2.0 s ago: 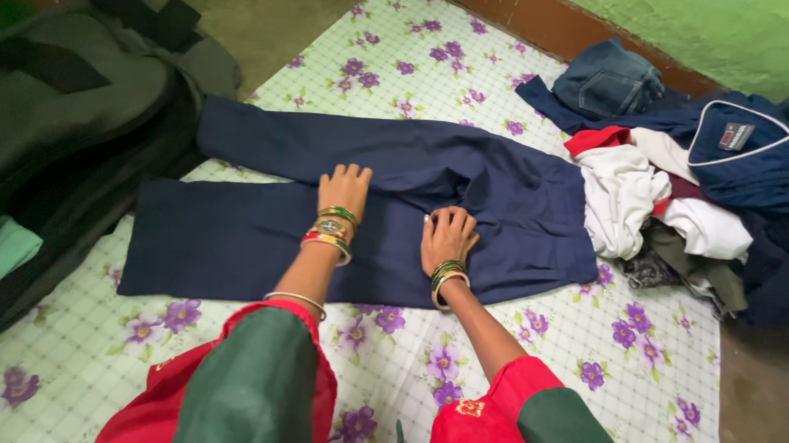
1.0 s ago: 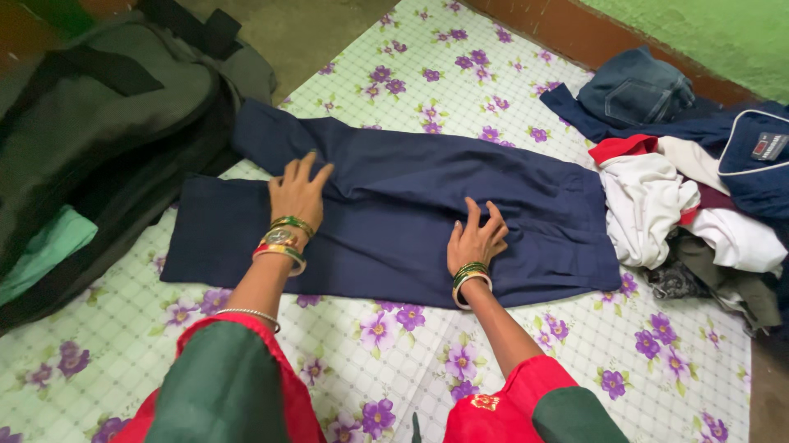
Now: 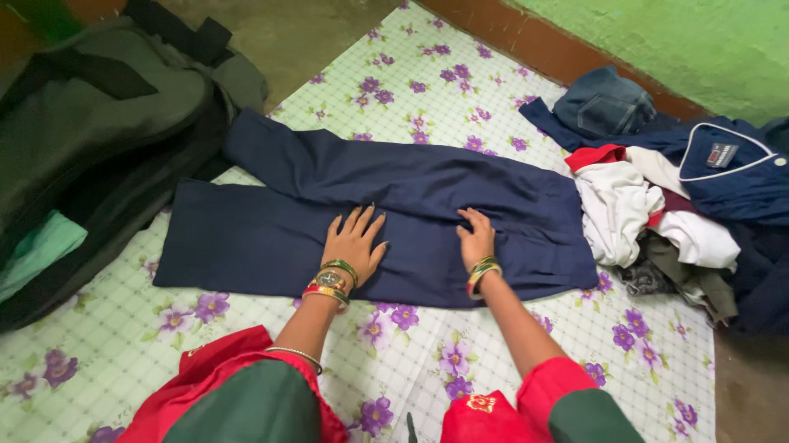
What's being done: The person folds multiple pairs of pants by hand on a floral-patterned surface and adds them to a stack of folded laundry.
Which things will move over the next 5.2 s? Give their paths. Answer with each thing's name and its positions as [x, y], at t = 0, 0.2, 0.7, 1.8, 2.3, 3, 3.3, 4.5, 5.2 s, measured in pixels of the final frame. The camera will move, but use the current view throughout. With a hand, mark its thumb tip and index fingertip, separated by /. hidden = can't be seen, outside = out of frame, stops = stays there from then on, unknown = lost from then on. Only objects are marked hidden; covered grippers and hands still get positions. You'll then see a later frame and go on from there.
navy blue trousers: [392, 219] [394, 219] [390, 219] [381, 208] [377, 211] [349, 234] [373, 243] [315, 229] [321, 223]
left hand: [385, 245]/[381, 214] [384, 244]/[380, 214] [382, 243]/[376, 216] [379, 245]/[371, 217] [350, 207]/[350, 198] [414, 164]/[425, 141] [393, 139]/[408, 120] [436, 189]/[442, 177] [429, 177]/[430, 171]
right hand: [460, 228]/[462, 211] [495, 224]/[504, 207] [506, 224]/[509, 227] [486, 222]/[505, 227] [500, 156]/[480, 158] [496, 148]/[476, 127] [452, 154]/[466, 132] [477, 193]/[475, 183] [464, 191]/[465, 181]

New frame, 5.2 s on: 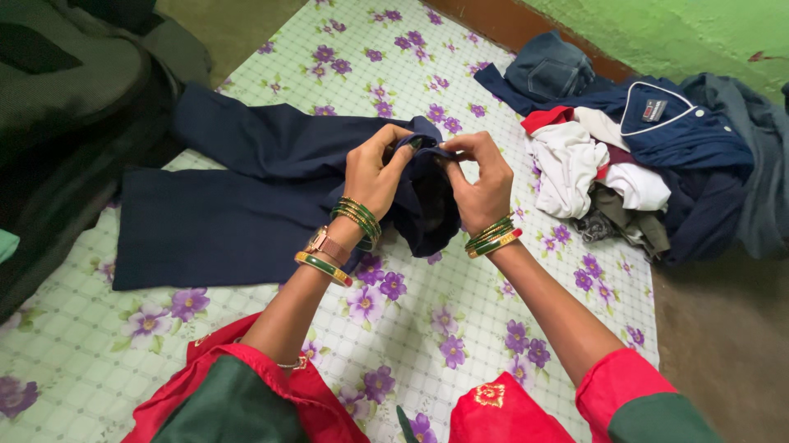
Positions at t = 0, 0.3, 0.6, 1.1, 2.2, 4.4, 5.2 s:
navy blue trousers: [328, 188] [331, 189] [327, 191] [311, 189] [312, 191] outside outside
left hand: [411, 145]/[410, 139] [416, 149]/[418, 139] [423, 151]/[413, 155] [400, 121]/[393, 133] [410, 162]/[391, 109] outside outside
right hand: [447, 156]/[449, 147] [450, 156]/[447, 148] [440, 154]/[441, 151] [405, 216]/[404, 217] [414, 133]/[410, 119] outside outside

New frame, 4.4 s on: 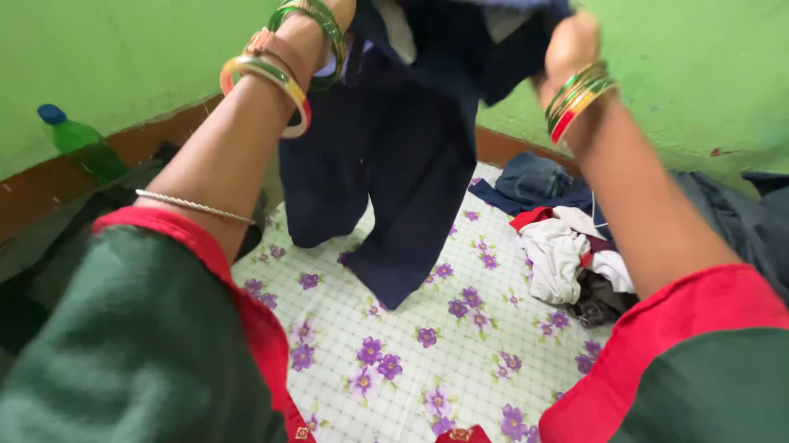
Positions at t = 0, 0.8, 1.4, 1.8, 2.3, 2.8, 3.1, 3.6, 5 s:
navy blue trousers: [388, 129] [410, 136] [420, 183] [482, 135] [537, 150] [539, 168] [545, 148] [542, 185] [546, 169]
left hand: outside outside [408, 77]/[406, 72] [444, 32]/[438, 10] [478, 61]/[477, 4] [489, 61]/[495, 31] [488, 55]/outside [529, 70]/[520, 54] [580, 208]/[512, 133]
right hand: [580, 25]/[577, 5] [553, 12]/[535, 8] [526, 93]/[509, 92] [670, 38]/[675, 11] [743, 48]/[780, 10] [729, 77]/[751, 47] [757, 62]/outside [725, 96]/[732, 74] [656, 53]/[654, 53]

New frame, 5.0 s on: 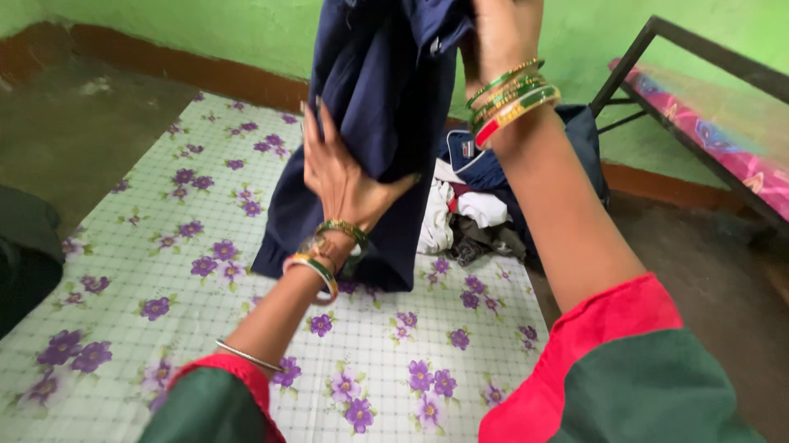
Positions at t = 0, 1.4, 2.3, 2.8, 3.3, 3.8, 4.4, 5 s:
navy blue trousers: [376, 135] [387, 165] [405, 201] [379, 196] [397, 208] [413, 234] [413, 243] [413, 244]
left hand: [419, 171]/[328, 99] [359, 138]/[374, 92] [358, 161]/[380, 125] [372, 139]/[394, 104] [353, 186]/[345, 144] [385, 247]/[402, 206] [386, 259]/[402, 234] [385, 257]/[401, 236]
right hand: outside [365, 207]/[401, 140] [414, 213]/[427, 181] [379, 218]/[382, 184] [434, 200]/[434, 174] [442, 257]/[429, 213] [444, 266]/[417, 239] [440, 271]/[416, 242]

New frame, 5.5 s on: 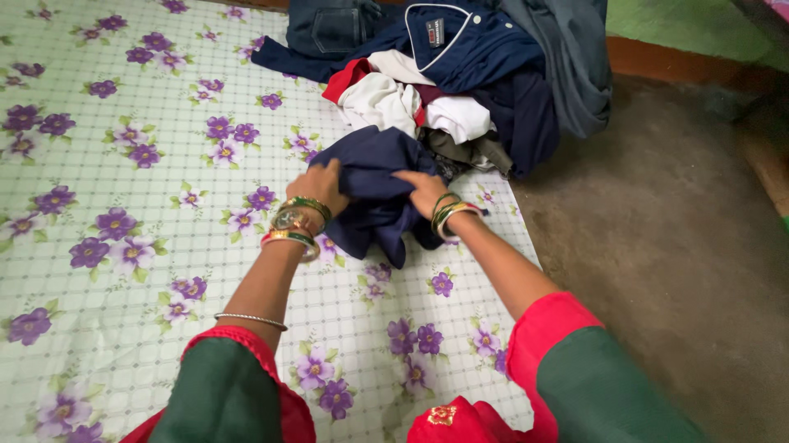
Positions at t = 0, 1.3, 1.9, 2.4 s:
navy blue trousers: [374, 188] [396, 143] [374, 153] [383, 176]
left hand: [351, 201]/[336, 165] [358, 69]/[366, 103] [349, 72]/[322, 90] [409, 151]/[378, 103]
right hand: [417, 192]/[395, 173] [427, 133]/[437, 97] [405, 134]/[402, 116] [434, 99]/[441, 79]

